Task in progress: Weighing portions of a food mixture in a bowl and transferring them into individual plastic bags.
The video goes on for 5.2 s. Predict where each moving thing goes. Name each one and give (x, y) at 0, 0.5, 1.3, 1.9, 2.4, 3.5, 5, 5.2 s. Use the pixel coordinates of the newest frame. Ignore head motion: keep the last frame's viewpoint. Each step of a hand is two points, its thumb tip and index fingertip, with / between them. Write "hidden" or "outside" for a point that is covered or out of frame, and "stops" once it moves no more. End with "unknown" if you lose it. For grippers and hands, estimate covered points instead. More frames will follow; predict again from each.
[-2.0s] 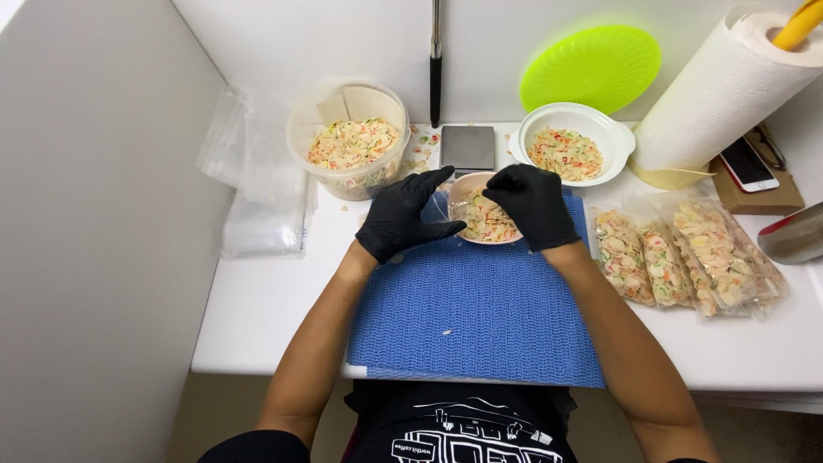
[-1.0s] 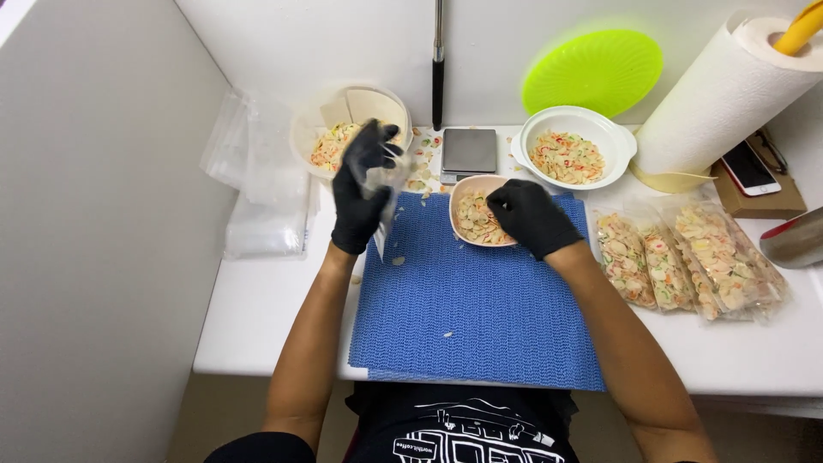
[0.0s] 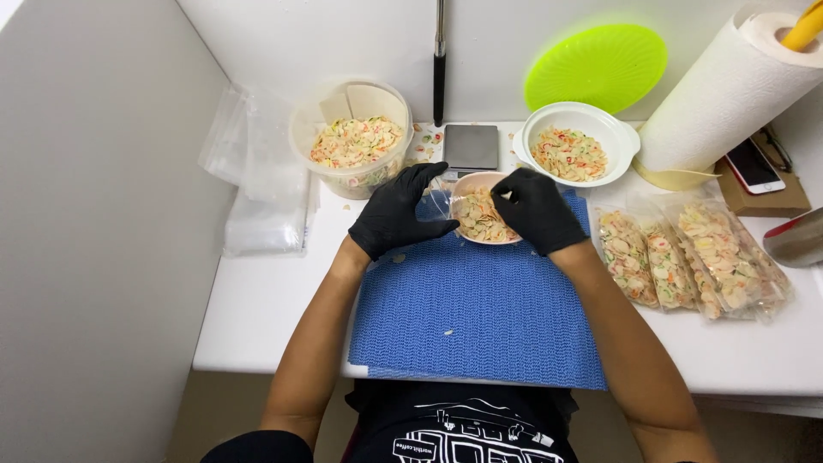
right hand: (491, 197)/(494, 190) (484, 214)/(484, 206) (476, 184)/(476, 177) (489, 200)/(491, 194) (484, 214)/(482, 208) (481, 208)/(482, 203) (488, 217)/(486, 208) (485, 207)/(486, 204)

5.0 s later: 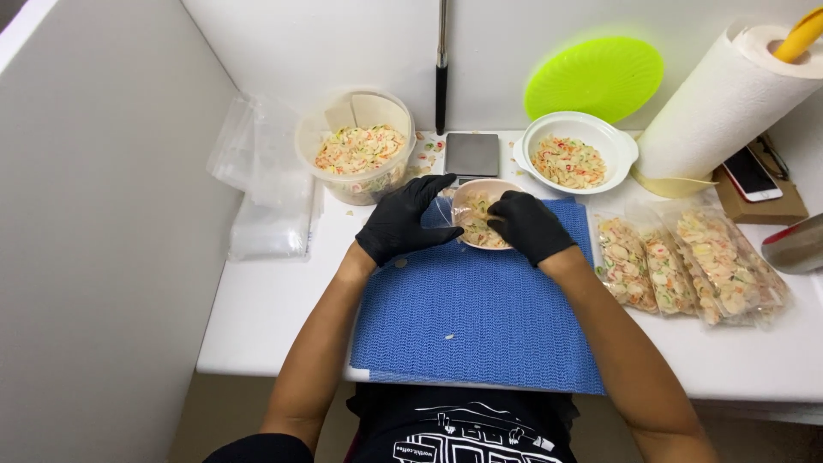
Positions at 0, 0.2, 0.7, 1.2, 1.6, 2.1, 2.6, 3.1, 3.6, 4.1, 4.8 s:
clear plastic bag: (440, 212) (439, 214) (439, 213) (440, 212) (439, 211) (440, 213) (410, 221) (433, 209) (437, 212) (439, 216) (391, 204)
left hand: (458, 232)/(456, 176) (459, 231)/(456, 175) (458, 230)/(454, 174) (458, 229)/(453, 174) (457, 231)/(454, 175) (459, 231)/(454, 174) (447, 214)/(436, 157) (456, 224)/(449, 167) (458, 226)/(453, 168) (459, 233)/(458, 176) (393, 192)/(363, 125)
right hand: (489, 224)/(488, 215) (487, 214)/(487, 211) (473, 200)/(472, 195) (487, 214)/(486, 209) (483, 208)/(483, 195) (488, 209)/(490, 204) (486, 219)/(488, 204) (486, 199)/(490, 193) (485, 223)/(485, 220) (467, 209)/(468, 203) (483, 227)/(483, 218)

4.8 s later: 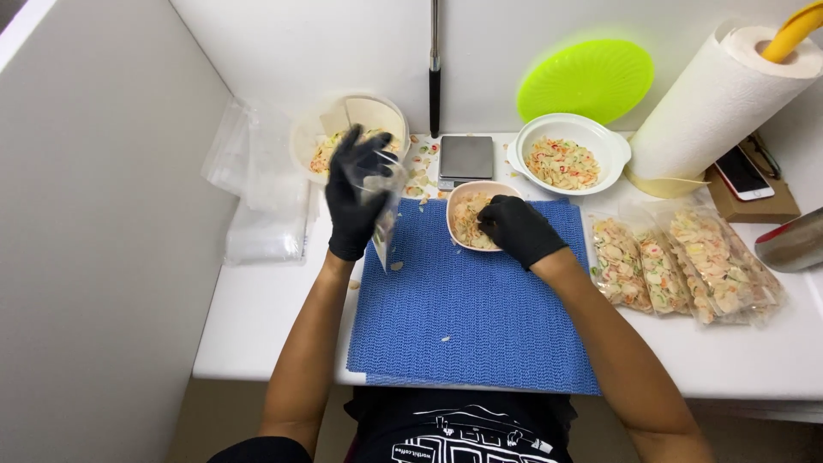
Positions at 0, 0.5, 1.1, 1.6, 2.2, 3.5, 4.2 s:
clear plastic bag: (385, 206) (432, 216) (432, 217) (433, 220) stops
left hand: (387, 194)/(355, 127) (460, 230)/(449, 170) (460, 229)/(449, 170) (462, 233)/(454, 175) (467, 239)/(460, 181) (460, 229)/(450, 174) (461, 233)/(454, 177)
right hand: (479, 227)/(478, 219) (491, 216)/(487, 204) (493, 204)/(490, 195) (467, 206)/(464, 194) (486, 210)/(484, 206) (483, 214)/(483, 204) (468, 206)/(468, 186)

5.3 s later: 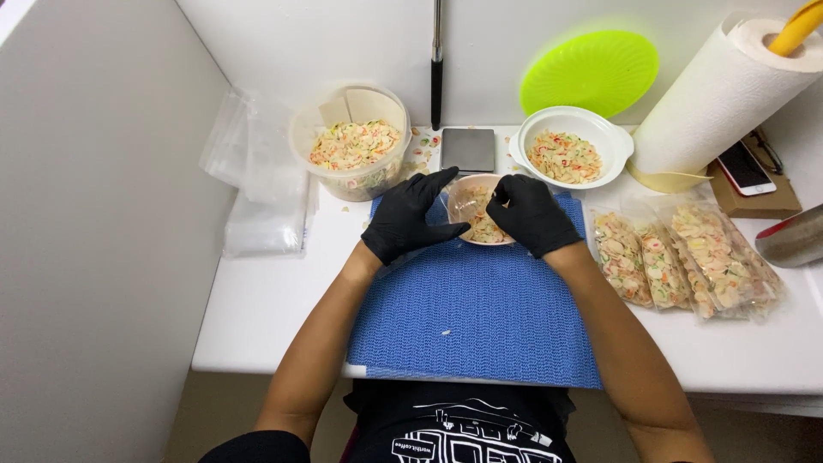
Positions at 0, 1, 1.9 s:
right hand: (485, 200)/(497, 199) (480, 190)/(480, 186) (485, 219)/(481, 200)

